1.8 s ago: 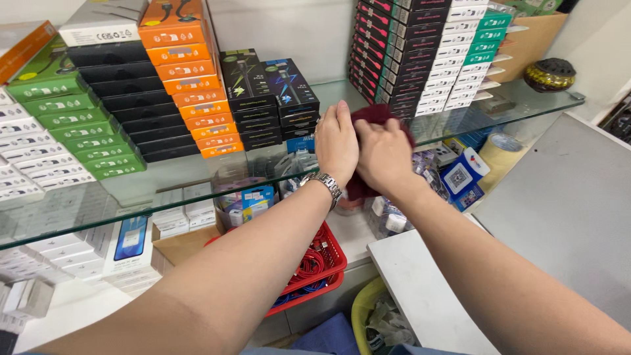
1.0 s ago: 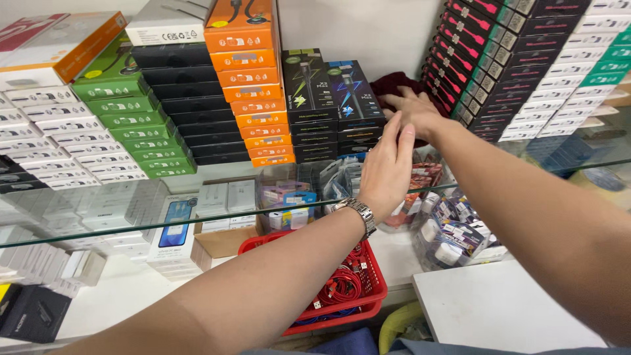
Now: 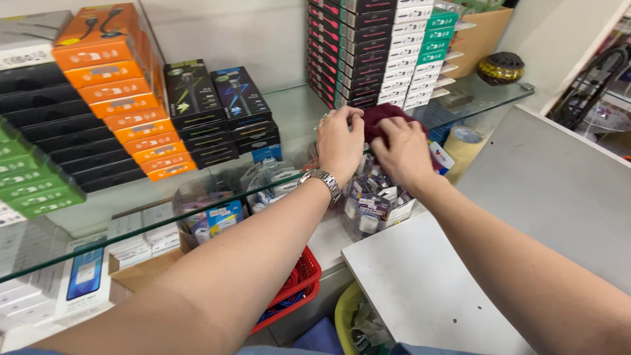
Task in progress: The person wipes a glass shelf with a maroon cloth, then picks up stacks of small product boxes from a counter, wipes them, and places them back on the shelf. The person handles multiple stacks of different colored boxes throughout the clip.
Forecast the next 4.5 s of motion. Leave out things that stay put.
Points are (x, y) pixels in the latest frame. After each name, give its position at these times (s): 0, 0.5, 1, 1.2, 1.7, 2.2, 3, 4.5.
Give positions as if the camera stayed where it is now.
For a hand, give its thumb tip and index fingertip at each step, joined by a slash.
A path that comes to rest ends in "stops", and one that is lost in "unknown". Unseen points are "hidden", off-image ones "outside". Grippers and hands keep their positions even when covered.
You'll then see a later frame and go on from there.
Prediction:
maroon cloth: (386, 123) (451, 125) (456, 114) (423, 127) (338, 153) (301, 89) (319, 155) (330, 171)
left hand: (357, 116)/(359, 116) (428, 135)/(424, 117) (429, 126)/(413, 107) (398, 104)/(396, 104) (303, 98)/(307, 99) (284, 112)/(291, 108) (236, 161)/(259, 172) (309, 127)/(320, 130)
right hand: (380, 139)/(385, 131) (452, 113)/(459, 103) (441, 111)/(455, 106) (412, 127)/(423, 121) (310, 150)/(313, 130) (291, 109)/(283, 95) (309, 163)/(305, 148) (320, 173)/(324, 159)

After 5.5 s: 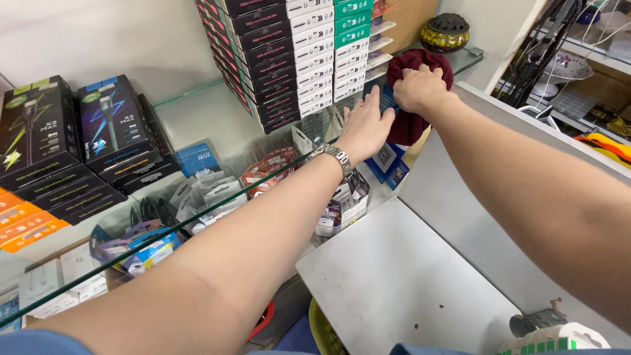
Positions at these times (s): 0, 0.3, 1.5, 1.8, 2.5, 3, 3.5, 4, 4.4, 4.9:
maroon cloth: (416, 91) (384, 97) (322, 278) outside outside outside stops
left hand: (393, 110)/(374, 83) (372, 100)/(352, 77) (282, 235)/(288, 230) outside/(376, 350) outside outside outside outside outside outside
right hand: (399, 82)/(407, 78) (367, 114)/(373, 104) (332, 266)/(332, 251) outside outside outside outside outside outside outside

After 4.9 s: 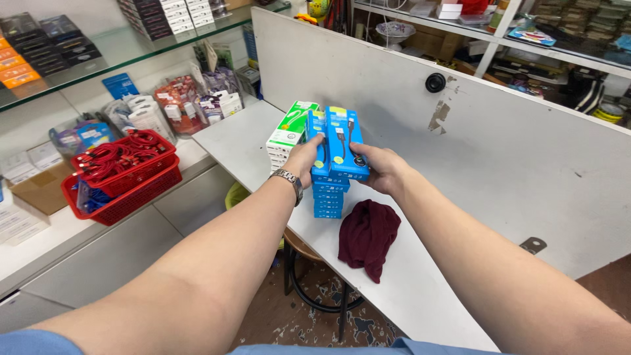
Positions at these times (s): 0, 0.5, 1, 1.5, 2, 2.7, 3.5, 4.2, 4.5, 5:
maroon cloth: (369, 236) (369, 236) (369, 231) (387, 171) (423, 184) (414, 157) (432, 276) stops
blue cable box bundle: (345, 142) (357, 132) (338, 160) (366, 156) (367, 182) (374, 171) (379, 185) (391, 219) (395, 235) (395, 235)
blue cable box: hidden (358, 180) hidden hidden hidden hidden hidden (360, 177) (363, 174) (368, 169)
left hand: (322, 133)/(324, 143) (338, 114)/(328, 117) (322, 128)/(339, 135) (359, 129)/(389, 139) (374, 160)/(377, 164) (379, 161)/(377, 152) (384, 166)/(379, 163) (376, 205)/(352, 195) (379, 192)/(358, 189) (380, 187)/(374, 193)
right hand: (352, 144)/(348, 152) (368, 139)/(359, 142) (374, 227)/(396, 223) (379, 164)/(400, 141) (436, 144)/(430, 140) (419, 133)/(419, 127) (420, 207)/(428, 213) (397, 215)/(420, 191) (381, 202)/(382, 189) (383, 199)/(383, 198)

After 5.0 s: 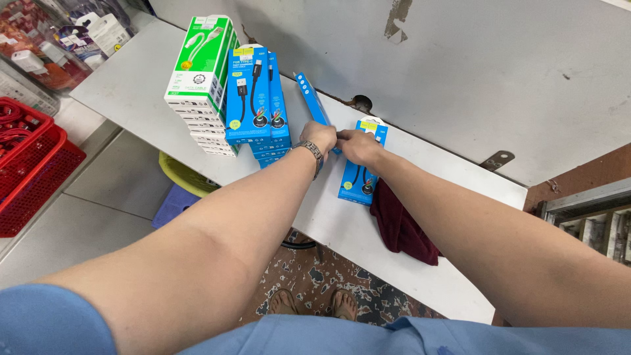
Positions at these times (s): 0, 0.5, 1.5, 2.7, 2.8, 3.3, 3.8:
maroon cloth: (401, 227) (401, 227) (349, 198) (373, 221) (375, 252) (428, 212) (355, 165)
blue cable box: (315, 108) (336, 129) (348, 223) outside (335, 281) (378, 184) (397, 275)
left hand: (333, 127)/(328, 134) (332, 119)/(333, 116) (307, 93)/(331, 93) (288, 144)/(283, 121) (311, 139)/(297, 118) (346, 177)/(340, 171) (240, 120)/(238, 131)
right hand: (338, 143)/(338, 139) (369, 146)/(365, 136) (328, 140)/(337, 84) (365, 154)/(348, 167) (354, 188)/(340, 192) (405, 168)/(410, 166) (349, 110)/(333, 124)

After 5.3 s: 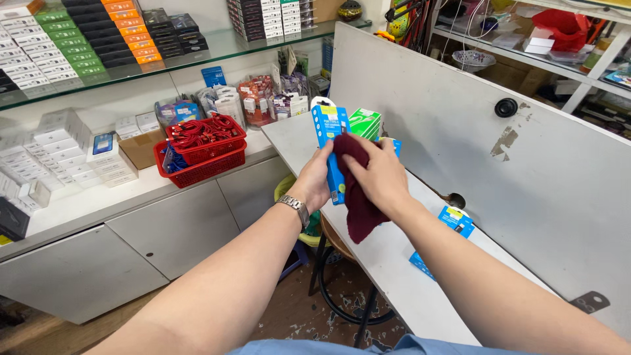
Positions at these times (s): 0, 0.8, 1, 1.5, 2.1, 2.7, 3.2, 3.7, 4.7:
maroon cloth: (359, 189) (451, 194) (461, 254) (475, 279) (418, 207) (414, 195) (442, 200) (445, 157) (475, 266)
blue cable box bundle: (332, 148) (391, 174) (421, 189) (437, 228) (427, 231) stops
blue cable box bundle: (393, 147) (393, 147) (393, 147) (393, 147) (386, 147) (397, 131) (408, 149) (402, 164) (435, 169)
left hand: (330, 141)/(343, 143) (392, 176)/(395, 175) (417, 181)/(407, 176) (424, 223)/(420, 210) (378, 164)/(371, 157) (392, 144)/(384, 150) (416, 144)/(427, 151) (412, 176)/(419, 163) (436, 166)/(429, 157)
right hand: (348, 159)/(354, 138) (446, 159)/(450, 155) (459, 204)/(449, 213) (476, 238)/(462, 251) (433, 173)/(419, 183) (417, 165)/(411, 170) (437, 162)/(454, 157) (452, 142)/(453, 119) (481, 221)/(478, 221)

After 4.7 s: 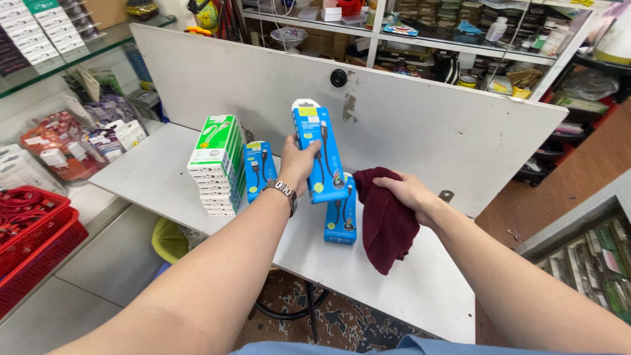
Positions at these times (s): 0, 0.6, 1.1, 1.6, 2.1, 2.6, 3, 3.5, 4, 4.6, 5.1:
maroon cloth: (386, 219) (378, 215) (288, 195) (315, 178) (319, 180) (334, 154) (329, 161) (371, 198) (381, 213) (292, 204) (313, 194)
blue cable box bundle: (319, 151) (336, 197) (343, 215) (343, 215) (343, 215) (343, 215) (343, 215) (343, 215) hidden hidden hidden
blue cable box bundle: (260, 169) (260, 169) (255, 156) (267, 127) (295, 131) (277, 183) (272, 192) (321, 188) (349, 190) (332, 207) (332, 207)
blue cable box bundle: hidden hidden hidden (266, 173) (266, 173) (266, 173) (266, 173) (266, 173) (266, 173) (252, 163) (263, 141)
left hand: (317, 144)/(307, 137) (325, 177)/(312, 162) (255, 172)/(253, 182) (267, 125)/(282, 134) (291, 135)/(312, 138) (286, 180)/(276, 155) (279, 188)/(273, 163) (315, 181)/(304, 163) (345, 189)/(332, 175) (257, 187)/(254, 192) (280, 168)/(277, 161)
right hand: (375, 179)/(372, 179) (365, 180)/(363, 190) (287, 161)/(280, 175) (302, 145)/(302, 149) (308, 142)/(318, 127) (318, 128)/(321, 109) (312, 131)/(298, 115) (363, 164)/(357, 170) (373, 182)/(367, 190) (285, 174)/(281, 185) (302, 163)/(299, 174)

